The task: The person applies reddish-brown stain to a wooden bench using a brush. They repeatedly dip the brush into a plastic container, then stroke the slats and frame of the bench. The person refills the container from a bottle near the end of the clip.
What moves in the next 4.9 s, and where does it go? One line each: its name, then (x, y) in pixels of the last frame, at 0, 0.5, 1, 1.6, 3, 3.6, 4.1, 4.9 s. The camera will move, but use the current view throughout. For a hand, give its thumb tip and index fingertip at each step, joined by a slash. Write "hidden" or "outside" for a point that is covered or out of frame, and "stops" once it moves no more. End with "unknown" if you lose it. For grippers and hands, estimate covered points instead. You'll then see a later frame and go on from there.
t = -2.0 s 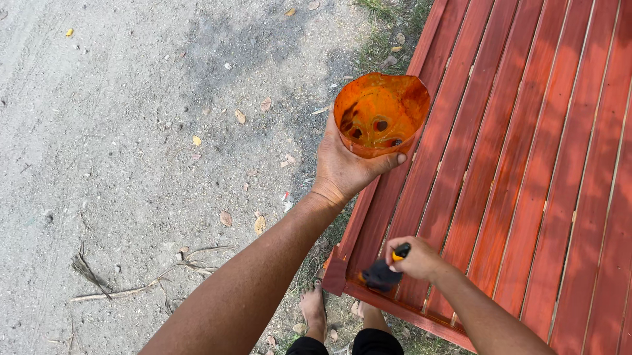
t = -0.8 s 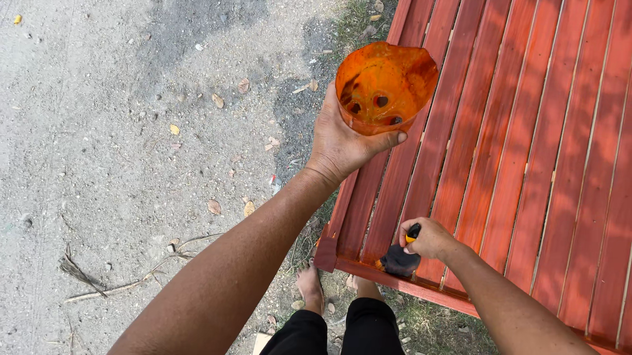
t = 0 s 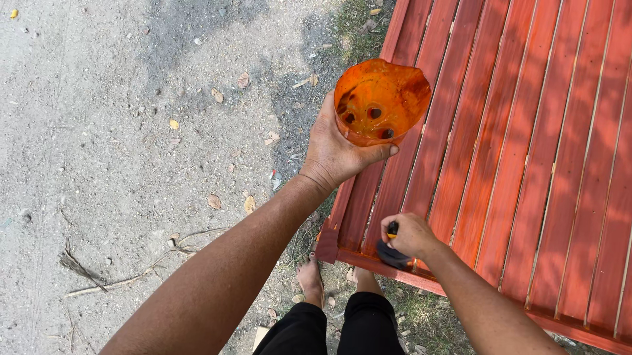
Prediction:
orange cut plastic container: (381, 103) (382, 109) (411, 116) (502, 127) (507, 102) (474, 90) (426, 90) (329, 82)
paintbrush with black and yellow handle: (393, 247) (468, 266) (381, 243) (464, 270) (497, 202) (465, 210) (438, 263) (368, 229)
left hand: (400, 150)/(362, 91) (401, 156)/(367, 98) (428, 166)/(386, 103) (523, 181)/(475, 109) (536, 155)/(482, 86) (502, 139)/(445, 76) (457, 137)/(403, 76) (357, 126)/(313, 72)
right hand: (392, 246)/(389, 243) (471, 267)/(470, 261) (384, 247)/(386, 242) (477, 281)/(462, 274) (495, 213)/(498, 208) (469, 213)/(468, 210) (435, 267)/(435, 262) (371, 229)/(373, 226)

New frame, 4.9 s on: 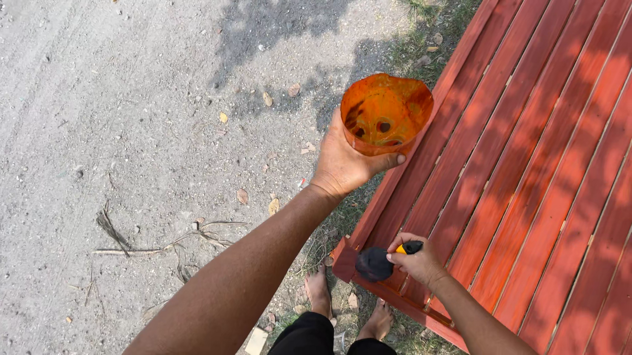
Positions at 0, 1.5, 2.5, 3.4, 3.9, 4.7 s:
orange cut plastic container: (386, 115) (418, 186) (410, 149) (478, 114) (491, 104) (458, 145)
paintbrush with black and yellow handle: (386, 257) (432, 225) (526, 203) (506, 178) (496, 179) (576, 134)
left hand: (404, 160)/(373, 103) (404, 214)/(405, 148) (403, 177)/(389, 112) (478, 142)/(463, 84) (492, 132)/(475, 76) (458, 173)/(442, 121)
right hand: (389, 258)/(392, 255) (417, 221)/(420, 214) (552, 217)/(551, 219) (513, 177)/(521, 175) (498, 188)/(503, 186) (577, 138)/(586, 134)

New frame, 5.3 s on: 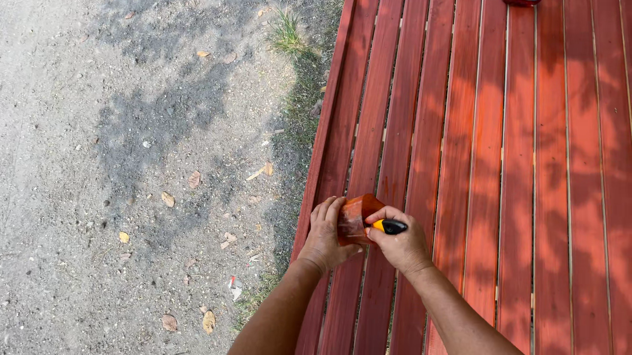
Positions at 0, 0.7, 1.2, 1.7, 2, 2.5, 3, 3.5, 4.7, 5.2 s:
orange cut plastic container: (357, 219) (346, 242) (349, 243) (342, 207) (345, 191) (350, 177) (350, 172) (369, 191) (347, 192) (345, 192)
paintbrush with black and yellow handle: (377, 225) (366, 243) (360, 267) (441, 176) (396, 230) (401, 207) (401, 193) (383, 318) (416, 228) (422, 204)
left hand: (358, 252)/(342, 198) (348, 266)/(327, 213) (348, 267)/(334, 209) (344, 231)/(315, 185) (347, 217)/(315, 172) (355, 205)/(322, 158) (358, 202)/(320, 154) (376, 218)/(340, 169) (357, 222)/(317, 172) (354, 220)/(314, 172)
right hand: (367, 231)/(368, 223) (362, 247)/(362, 241) (361, 262)/(356, 270) (439, 188)/(442, 182) (407, 251)/(399, 249) (406, 207)/(405, 204) (404, 207)/(399, 204) (391, 344)/(385, 339) (419, 230)/(423, 228) (425, 205)/(430, 204)

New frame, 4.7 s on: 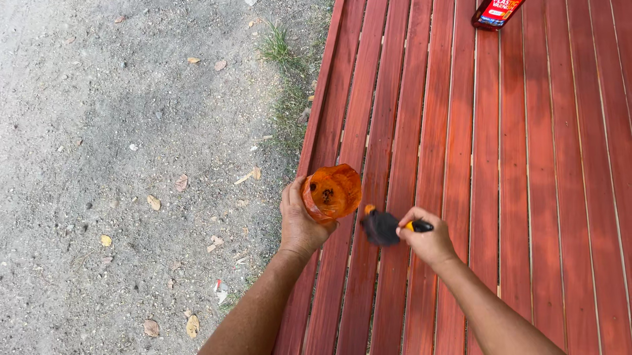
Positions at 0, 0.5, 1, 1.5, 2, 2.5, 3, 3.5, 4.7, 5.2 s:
orange cut plastic container: (332, 193) (330, 194) (332, 191) (328, 190) (334, 182) (344, 181) (336, 174) (323, 173) (361, 183) (355, 185)
paintbrush with black and yellow handle: (395, 228) (401, 205) (398, 194) (376, 292) (388, 152) (377, 253) (381, 260) (388, 135) (371, 304) (396, 318)
left hand: (340, 222)/(304, 174) (338, 219)/(301, 174) (341, 219)/(304, 174) (337, 218)/(298, 174) (343, 212)/(306, 167) (354, 208)/(315, 165) (345, 202)/(308, 160) (335, 199)/(296, 161) (371, 216)/(334, 169) (363, 216)/(328, 168)
right hand: (398, 230)/(401, 228) (403, 206)/(408, 206) (400, 192)/(407, 192) (381, 289)/(385, 284) (390, 162)/(390, 158) (386, 274)/(380, 273) (385, 247)/(389, 242) (390, 149)/(388, 145) (385, 333)/(376, 328) (403, 322)/(407, 318)

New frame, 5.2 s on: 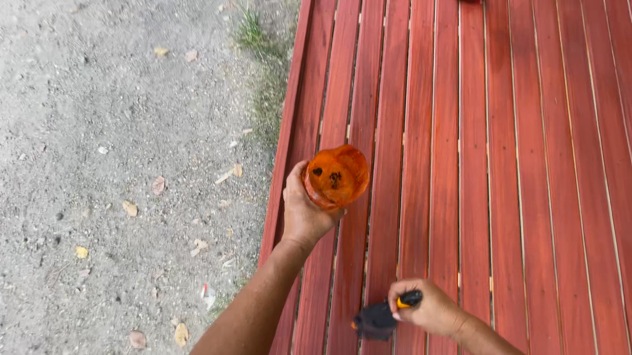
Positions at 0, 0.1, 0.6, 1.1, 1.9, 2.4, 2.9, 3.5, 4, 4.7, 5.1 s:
orange cut plastic container: (336, 177) (335, 177) (324, 165) (345, 160) (368, 228) (339, 275) (273, 269) (194, 282) (129, 292) (173, 293) (205, 341)
paintbrush with black and yellow handle: (386, 314) (393, 258) (407, 102) (391, 212) (378, 326) outside (496, 293) outside outside (314, 340) outside
left hand: (346, 210)/(305, 162) (346, 206)/(303, 162) (338, 189)/(296, 150) (361, 191)/(314, 142) (374, 271)/(325, 209) (355, 317)/(298, 255) (281, 307)/(222, 241) (209, 337)/(154, 247) (142, 349)/(93, 250) (173, 333)/(132, 267) outside/(157, 320)
right hand: (393, 317)/(396, 312) (399, 261)/(401, 256) (407, 116)/(407, 110) (398, 231)/(394, 226) (386, 349)/(382, 349) outside (498, 308)/(530, 301) outside outside (331, 342)/(344, 337) outside

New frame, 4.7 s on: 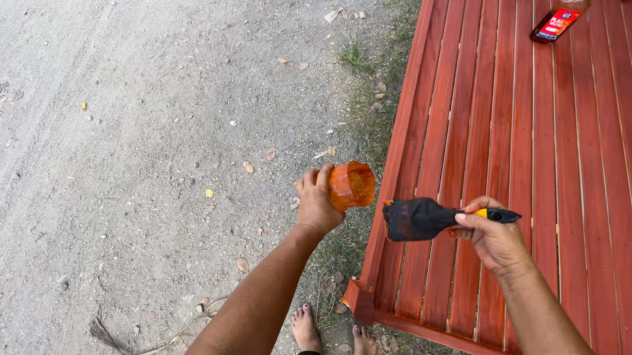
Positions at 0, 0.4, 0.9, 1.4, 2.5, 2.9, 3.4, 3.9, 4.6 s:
orange cut plastic container: (352, 185) (371, 215) (359, 231) (365, 228) (353, 235) (351, 236) (358, 234) stops
paintbrush with black and yellow handle: (446, 218) (397, 277) (387, 284) (384, 285) (381, 289) (392, 277) (389, 275) (388, 272) (388, 280)
left hand: (344, 213)/(331, 165) (369, 240)/(347, 194) (361, 258)/(336, 214) (367, 254)/(339, 210) (358, 266)/(326, 219) (358, 268)/(325, 220) (365, 267)/(332, 219) (363, 260)/(329, 216) (368, 268)/(335, 219)
right hand: (460, 218)/(471, 213) (399, 277)/(405, 274) (391, 283)/(396, 282) (389, 289)/(391, 284) (386, 292)/(385, 287) (392, 276)/(395, 273) (391, 275)/(396, 274) (394, 275)/(396, 272) (391, 280)/(395, 278)

